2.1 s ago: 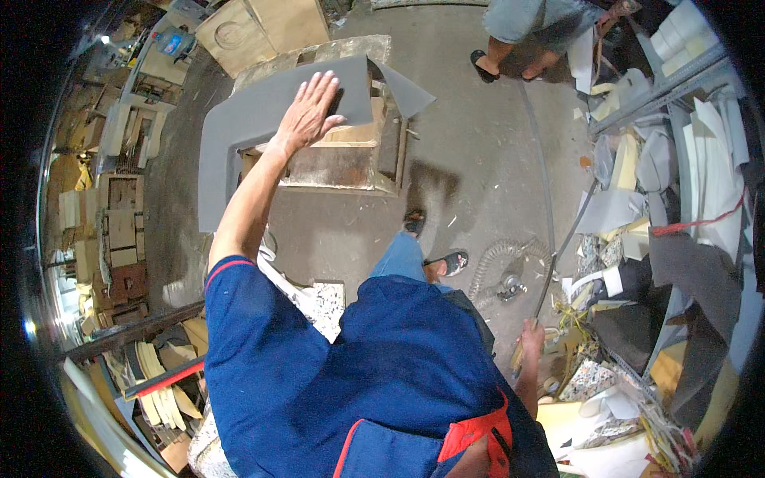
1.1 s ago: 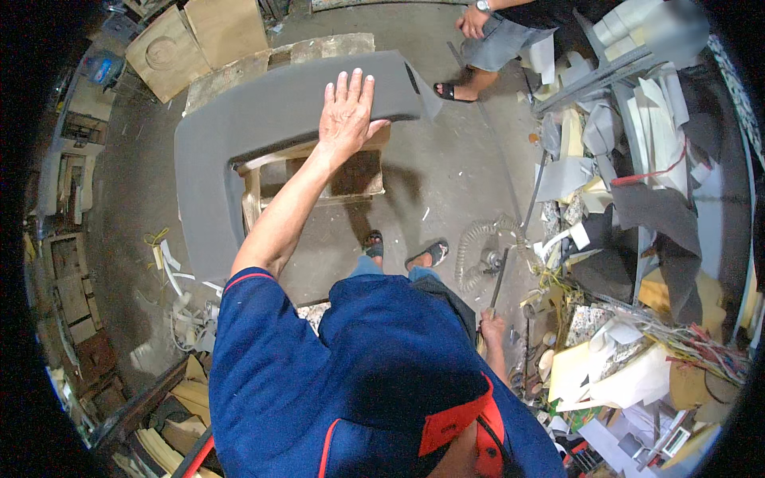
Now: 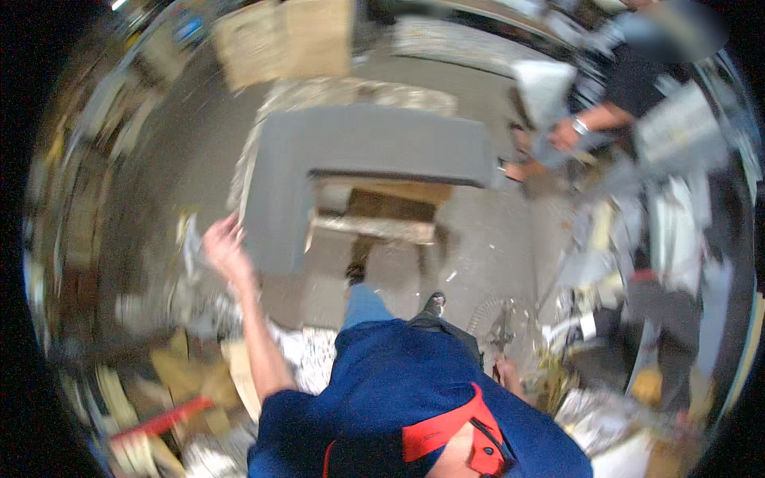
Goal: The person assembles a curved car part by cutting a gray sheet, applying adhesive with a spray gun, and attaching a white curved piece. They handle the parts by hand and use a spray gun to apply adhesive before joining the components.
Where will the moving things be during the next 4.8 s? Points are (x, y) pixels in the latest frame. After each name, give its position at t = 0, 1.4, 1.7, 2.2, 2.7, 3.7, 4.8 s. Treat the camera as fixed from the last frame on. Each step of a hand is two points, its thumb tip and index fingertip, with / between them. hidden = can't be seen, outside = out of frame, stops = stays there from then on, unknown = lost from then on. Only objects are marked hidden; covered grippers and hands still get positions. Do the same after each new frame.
long knife with wooden handle: (502, 344) (325, 382) (248, 327) (224, 239) (234, 187) (236, 169) (235, 137)
gray foam offcut strip: hidden hidden (317, 105) (317, 105) (315, 87) (312, 87) (322, 88)
left hand: (222, 232)/(222, 220) (230, 142)/(243, 156) (274, 107)/(288, 121) (311, 92)/(327, 98) (292, 113)/(304, 110) (288, 113)/(298, 110) (282, 115)/(293, 118)
right hand: (493, 357)/(492, 362) (305, 378)/(302, 380) (224, 326)/(229, 326) (195, 248)/(205, 254) (206, 206)/(213, 212) (208, 182)/(214, 191) (214, 132)/(215, 146)

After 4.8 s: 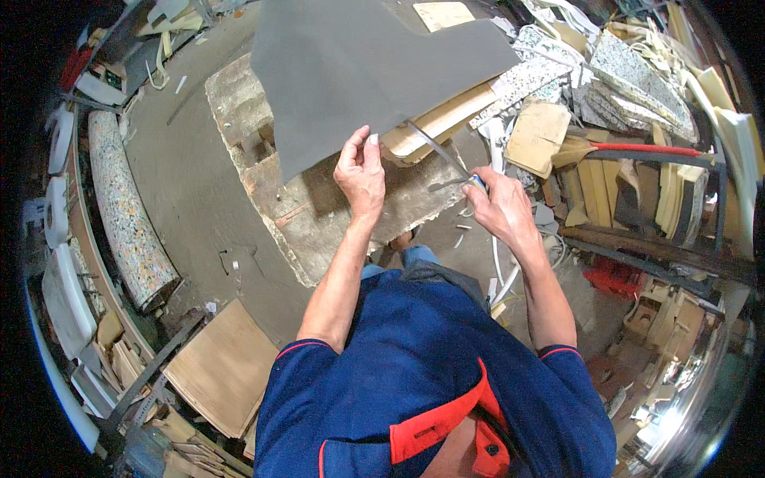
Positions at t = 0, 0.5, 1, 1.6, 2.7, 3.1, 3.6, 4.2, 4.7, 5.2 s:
long knife with wooden handle: (448, 158) (427, 143) (398, 107) (363, 58) (321, 9) outside outside outside (267, 2) outside
gray foam offcut strip: (313, 96) (307, 92) (304, 89) (299, 85) (252, 88) (214, 85) (212, 57) (206, 36) (219, 22) (239, 13)
left hand: (372, 137)/(364, 126) (371, 145)/(365, 131) (368, 151)/(363, 139) (357, 159)/(352, 147) (297, 200)/(297, 181) (235, 211)/(238, 191) (160, 180)/(164, 172) (129, 117)/(136, 111) (142, 59)/(148, 55) (151, 28)/(158, 25)
right hand: (471, 191)/(477, 178) (447, 176)/(455, 166) (416, 140)/(424, 132) (376, 75)/(386, 66) (327, 20)/(346, 15) (302, 5)/(325, 2) (284, 0)/(299, 2) outside/(275, 4) (249, 12)/(257, 20) (231, 6)/(234, 14)

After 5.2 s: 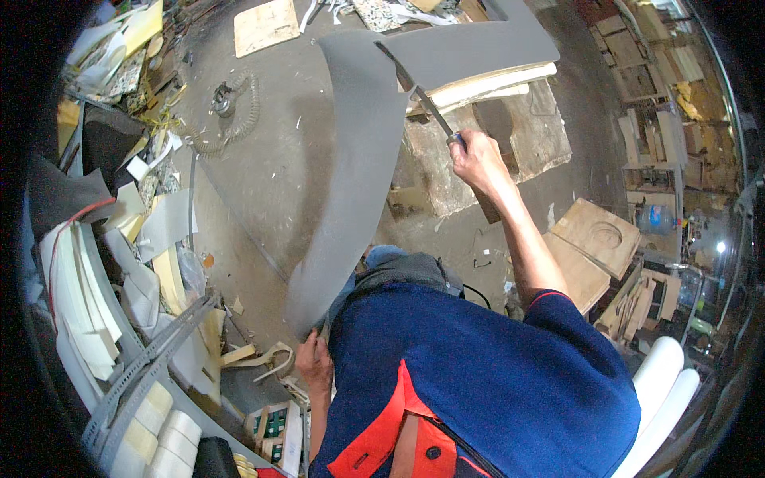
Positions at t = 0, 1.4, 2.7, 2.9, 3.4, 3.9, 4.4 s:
long knife with wooden handle: (438, 117) (429, 89) (414, 59) (408, 60) (410, 53) (414, 39) (416, 41)
gray foam offcut strip: (356, 179) (304, 186) (283, 145) (285, 143) (279, 138) (282, 134) (270, 169)
left hand: (320, 341)/(314, 331) (228, 300)/(225, 294) (163, 146)/(161, 152) (171, 136)/(169, 143) (184, 102)/(180, 109) (177, 116)/(174, 125) (173, 164)/(172, 174)
right hand: (455, 144)/(459, 144) (444, 104)/(452, 111) (427, 62)/(440, 76) (416, 61)/(430, 79) (420, 49)/(434, 69) (425, 30)/(442, 47) (430, 32)/(448, 44)

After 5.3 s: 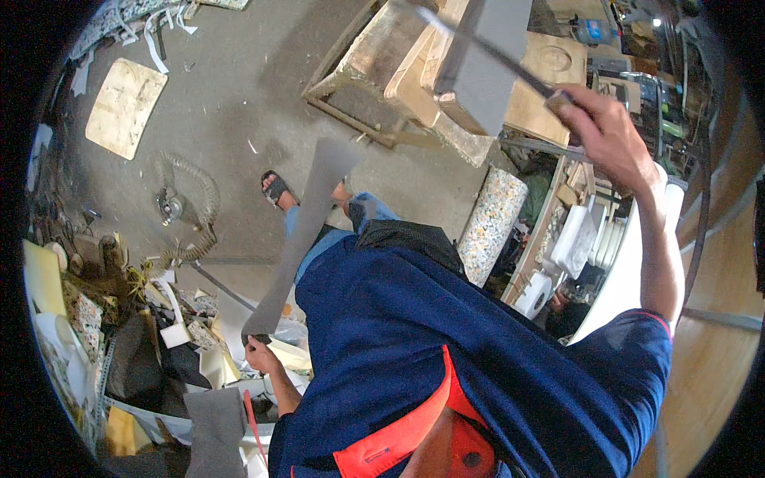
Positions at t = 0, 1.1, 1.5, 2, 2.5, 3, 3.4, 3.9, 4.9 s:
long knife with wooden handle: (520, 72) (505, 60) (500, 59) (507, 63) (511, 138) (476, 167) (478, 162) (443, 147) hidden
L-shaped part covered in gray foam: (490, 48) (490, 48) (490, 48) (490, 48) (490, 48) (498, 3) (516, 1) (485, 8) (494, 3)
gray foam offcut strip: (301, 233) (400, 93) (420, 130) (339, 71) (331, 16) outside outside outside outside
left hand: (248, 335)/(253, 342) (410, 111)/(433, 78) (407, 119)/(425, 85) (330, 7)/(339, 9) outside outside outside outside outside
right hand: (567, 105)/(559, 93) (492, 73)/(489, 78) (487, 78)/(486, 82) (494, 92)/(504, 94) (493, 148)/(487, 160) (489, 156)/(477, 158) (489, 153)/(473, 151) (459, 141)/(446, 142) (496, 157)/(480, 154)

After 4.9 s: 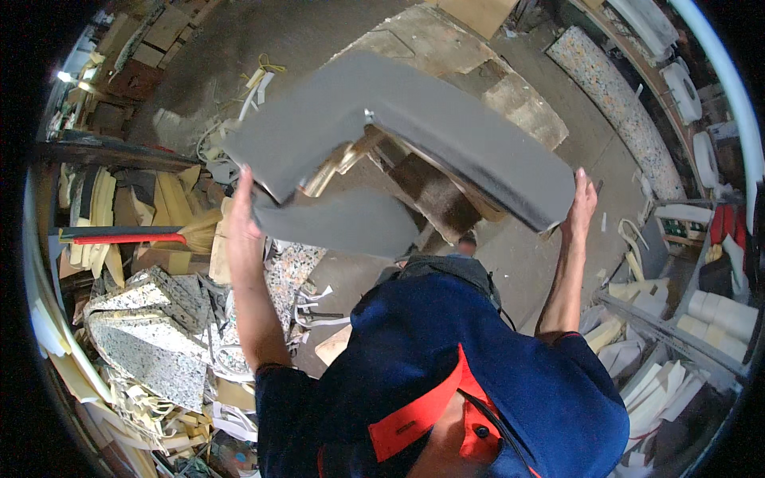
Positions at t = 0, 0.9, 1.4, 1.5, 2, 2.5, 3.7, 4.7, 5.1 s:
long knife with wooden handle: hidden (597, 180) (572, 164) (562, 160) (514, 126) (506, 123) (537, 157) (565, 207) (585, 240)
L-shaped part covered in gray foam: (412, 105) (427, 92) (407, 96) (428, 88) stops
gray foam offcut strip: (337, 222) (358, 126) (358, 116) (364, 112) (370, 167) (372, 157) (371, 153) (410, 161) (459, 157)
left hand: (246, 167)/(259, 163) outside outside outside (409, 84)/(403, 88) (424, 73)/(413, 78) (421, 72)/(409, 73) (487, 116)/(469, 118) (534, 186)/(535, 168)
right hand: (581, 172)/(570, 177) (596, 206)/(593, 201) (588, 203)/(582, 175) (583, 199)/(576, 172) (541, 161)/(532, 134) (535, 157)/(527, 132) (568, 196)/(557, 172) (595, 253)/(590, 228) (614, 281)/(610, 259)

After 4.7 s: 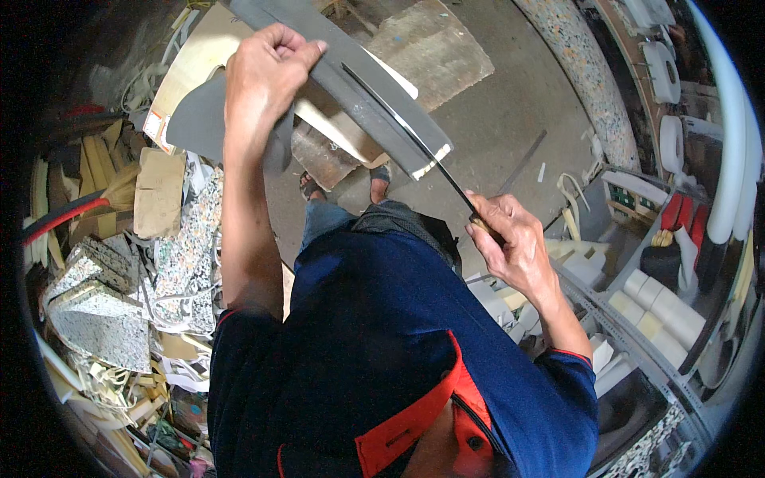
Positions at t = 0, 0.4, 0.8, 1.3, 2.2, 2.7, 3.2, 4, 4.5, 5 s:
long knife with wooden handle: (436, 164) (471, 207) (516, 174) (514, 149) (500, 114) (402, 24) (463, 24) outside outside outside
L-shaped part covered in gray foam: (335, 60) (335, 60) (335, 60) (335, 60) (335, 60) (335, 60) (335, 60) (335, 60) (267, 6) (267, 27)
gray foam offcut strip: (215, 122) (249, 113) (263, 106) (264, 107) (144, 218) (215, 143) (211, 131) (242, 104) (237, 91) (199, 103)
left hand: (319, 47)/(302, 52) (372, 137)/(373, 113) (381, 141)/(391, 126) (392, 125)/(387, 121) (68, 254)/(63, 244) (182, 45)/(182, 46) (290, 54)/(265, 81) (182, 30)/(164, 47) (343, 6)/(247, 40) (282, 60)/(215, 51)
right hand: (476, 230)/(471, 195) (507, 265)/(504, 237) (525, 244)/(528, 216) (520, 207)/(522, 182) (514, 168)/(512, 144) (449, 84)/(451, 58) (484, 80)/(488, 56) outside outside outside

